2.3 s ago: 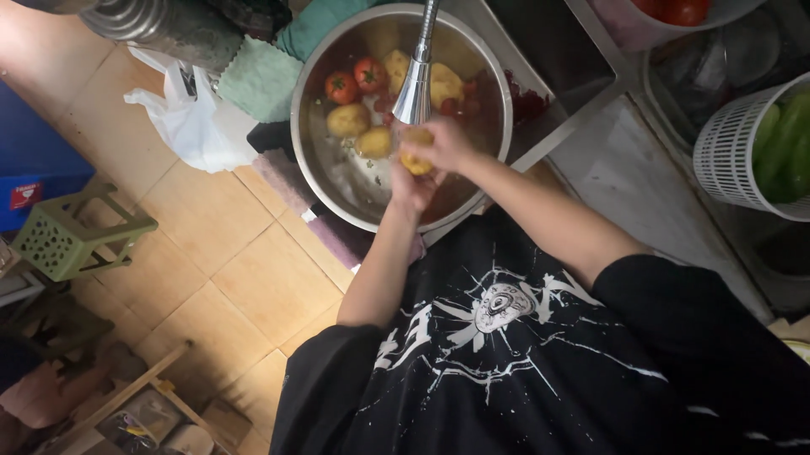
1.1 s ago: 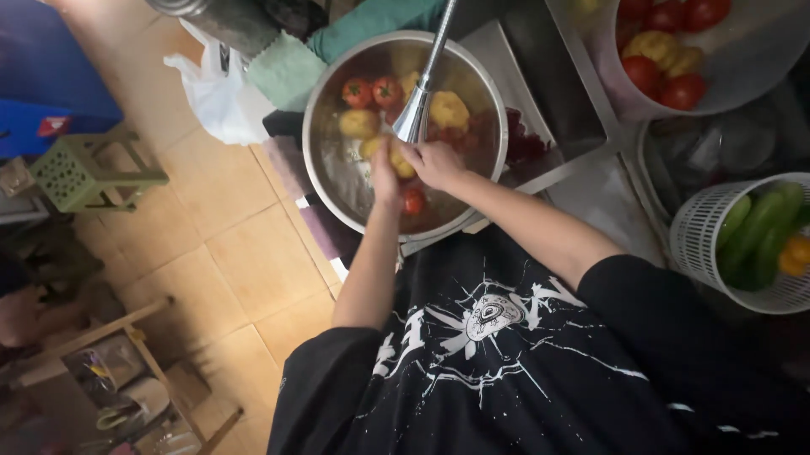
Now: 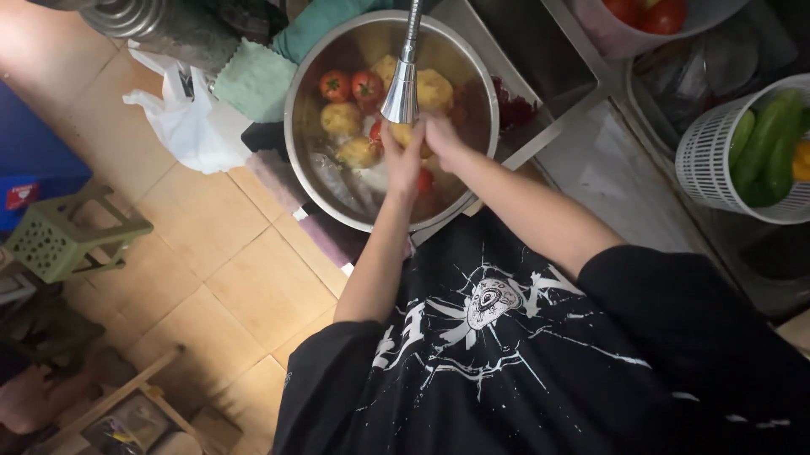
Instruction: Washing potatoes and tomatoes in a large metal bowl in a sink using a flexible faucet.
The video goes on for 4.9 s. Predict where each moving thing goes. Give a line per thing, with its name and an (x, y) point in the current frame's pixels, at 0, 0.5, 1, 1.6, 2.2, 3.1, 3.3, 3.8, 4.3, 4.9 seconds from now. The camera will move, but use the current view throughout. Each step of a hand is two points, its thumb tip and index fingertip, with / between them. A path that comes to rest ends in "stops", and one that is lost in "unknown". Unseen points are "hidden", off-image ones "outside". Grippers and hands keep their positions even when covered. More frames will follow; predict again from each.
yellow potato: (404, 133) (439, 140) (587, 87) outside stops
red tomato: (424, 181) (424, 181) hidden hidden (526, 151) (467, 128) (463, 131) (497, 120) (535, 129) (533, 146)
red tomato: (378, 131) (378, 131) (378, 131) (378, 131) (378, 131) (378, 131) (378, 131) (416, 148) (453, 164) (486, 136)
left hand: (405, 127)/(394, 115) (388, 119)/(398, 107) (458, 104)/(475, 111) (537, 101)/(518, 91) (529, 163)/(497, 148) (438, 105)/(457, 99) (426, 113)/(446, 103) (470, 149)/(452, 120) (472, 171)/(456, 156) (469, 110)/(479, 104)
right hand: (414, 122)/(405, 124) (429, 167)/(438, 120) (576, 98)/(601, 56) (716, 41)/(720, 35) (575, 119)/(570, 116) (458, 113)/(452, 105) (463, 130)/(453, 110) (490, 99)/(482, 104) (540, 103)/(516, 114) (518, 129)/(511, 124)

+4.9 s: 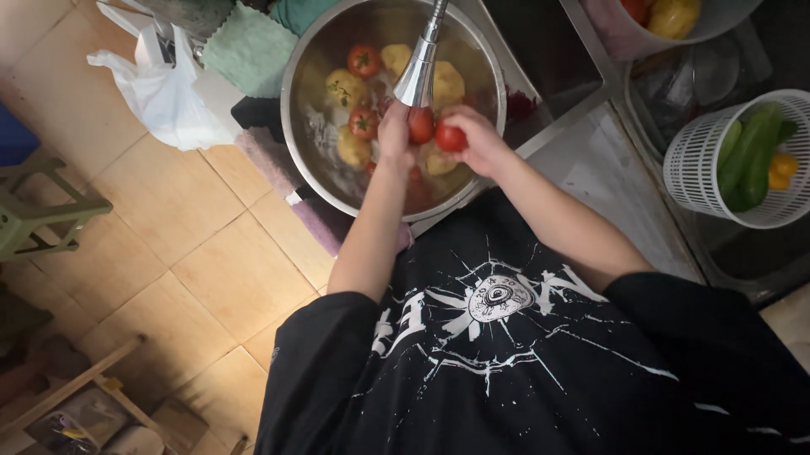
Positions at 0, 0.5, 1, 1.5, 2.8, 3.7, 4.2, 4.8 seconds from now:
red tomato: (451, 135) (427, 144) (449, 164) (436, 168) outside outside outside hidden
red tomato: (419, 124) (397, 119) (430, 128) (397, 154) (622, 42) outside outside hidden
left hand: (404, 97)/(415, 91) (375, 101)/(394, 100) (429, 125)/(425, 114) (408, 177)/(387, 139) (626, 43)/(616, 48) (392, 177)/(353, 169) (411, 180)/(372, 152) (388, 167)/(379, 153)
right hand: (446, 119)/(443, 113) (412, 120)/(410, 114) (438, 135)/(436, 124) (423, 172)/(417, 142) (689, 66)/(669, 58) (448, 149)/(445, 143) (426, 162)/(425, 158) (418, 156)/(417, 153)

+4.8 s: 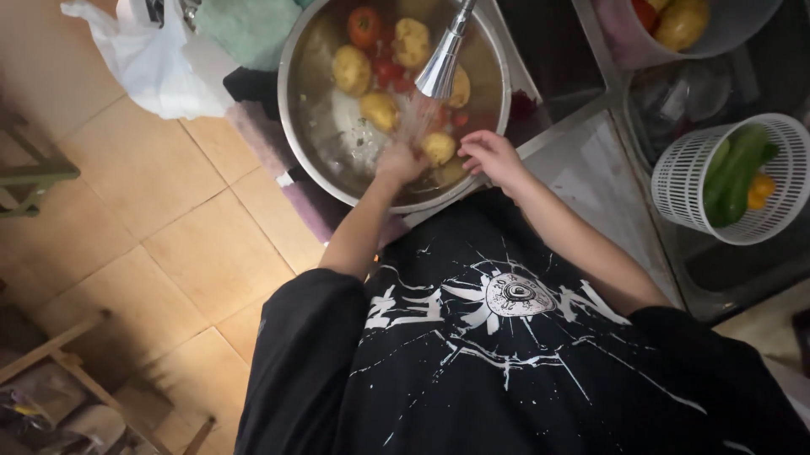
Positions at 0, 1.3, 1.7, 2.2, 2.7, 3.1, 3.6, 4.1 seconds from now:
handful of cherry tomatoes: hidden (424, 120) (411, 133) (431, 137) (406, 125) (416, 133) (432, 127) (429, 138)
left hand: (422, 155)/(413, 140) (428, 110)/(425, 95) (382, 124)/(388, 115) (413, 100)/(416, 105) (399, 101)/(411, 114) (403, 105)/(416, 111) (426, 116)/(439, 111) (419, 146)/(406, 124)
right hand: (467, 145)/(462, 142) (433, 105)/(430, 104) (426, 104)/(419, 108) (444, 118)/(434, 127) (422, 90)/(427, 109) (423, 112)/(418, 118) (449, 107)/(438, 116) (444, 116)/(427, 123)

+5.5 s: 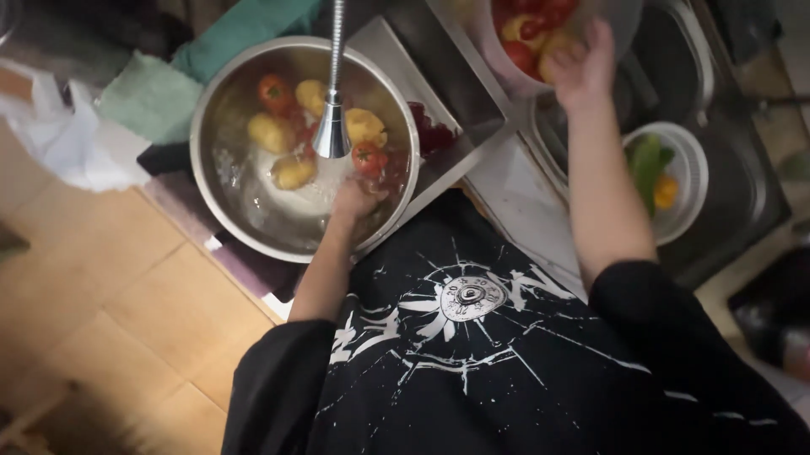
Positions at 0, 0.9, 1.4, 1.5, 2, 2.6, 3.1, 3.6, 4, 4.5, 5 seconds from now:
oval yellow potato: hidden (263, 192) (277, 180) (288, 180) (284, 170) (290, 163) (297, 181) (282, 165) (277, 157) (293, 155) (282, 164)
left hand: (386, 192)/(373, 183) (272, 174)/(284, 168) (294, 147)/(302, 145) (308, 151)/(311, 144) (308, 150)/(308, 143) (310, 149)/(310, 134) (305, 149)/(324, 142) (295, 139)/(310, 132) (291, 138)/(308, 128) (315, 145)/(321, 137) (305, 142)/(307, 133)
right hand: (596, 24)/(579, 20) (290, 156)/(286, 163) (309, 151)/(306, 160) (319, 151)/(316, 159) (321, 152)/(320, 146) (336, 139)/(327, 140) (310, 151)/(302, 142) (316, 151)/(314, 131) (322, 171)/(325, 140) (330, 155)/(331, 136) (322, 143)/(323, 134)

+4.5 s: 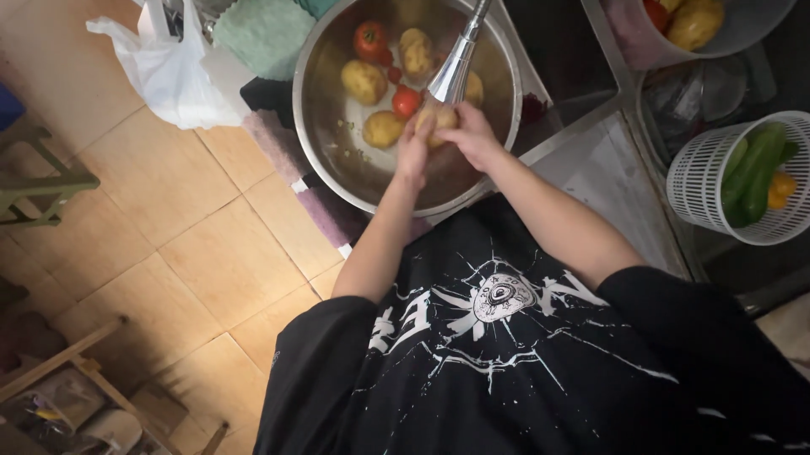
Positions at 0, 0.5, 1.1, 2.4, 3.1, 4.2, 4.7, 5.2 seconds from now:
left hand: (423, 119)/(425, 110) (416, 114)/(416, 105) (407, 114)/(418, 113) (415, 109)/(414, 110) (435, 136)/(433, 110) (433, 139)/(427, 112) (415, 111)/(415, 105) (399, 108)/(408, 109)
right hand: (439, 130)/(440, 110) (437, 117)/(435, 107) (426, 134)/(429, 113) (430, 137)/(440, 109) (436, 150)/(438, 111) (435, 153)/(432, 128) (425, 129)/(427, 115) (421, 132)/(423, 116)

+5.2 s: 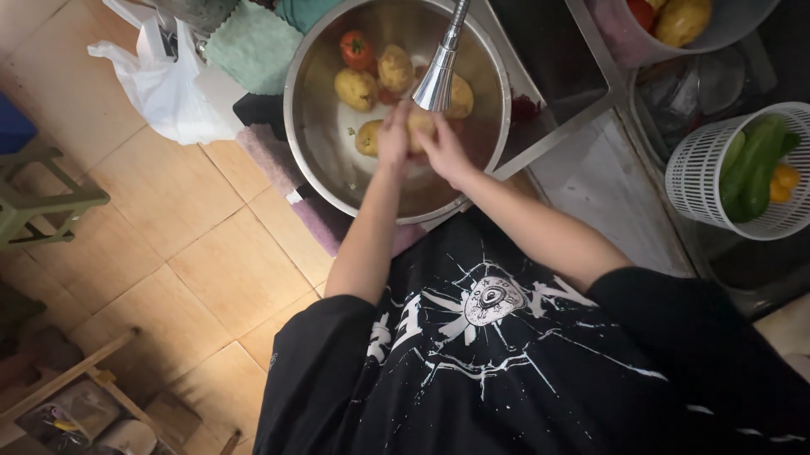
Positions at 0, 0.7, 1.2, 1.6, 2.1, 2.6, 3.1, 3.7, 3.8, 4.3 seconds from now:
oval yellow potato: (420, 129) (418, 131) (493, 135) (633, 44) outside outside outside outside outside hidden
red tomato with green stem: (403, 105) (403, 105) (403, 105) (440, 126) (445, 137) (433, 149) (457, 155) (456, 150) (451, 140) (458, 138)
left hand: (398, 106)/(407, 108) (398, 118)/(404, 108) (410, 117)/(417, 116) (452, 150)/(423, 113) (456, 139)/(436, 125) (430, 130)/(427, 130) (450, 147)/(444, 131) (444, 139)/(446, 130) (458, 141)/(449, 123) (461, 140)/(452, 121)
right hand: (419, 130)/(422, 114) (418, 130)/(419, 113) (476, 155)/(501, 112) (597, 60)/(625, 35) (643, 53)/(656, 41) (520, 116)/(518, 108) (446, 121)/(440, 126) (464, 126)/(448, 129) (465, 125)/(451, 126) (473, 124)/(462, 124)

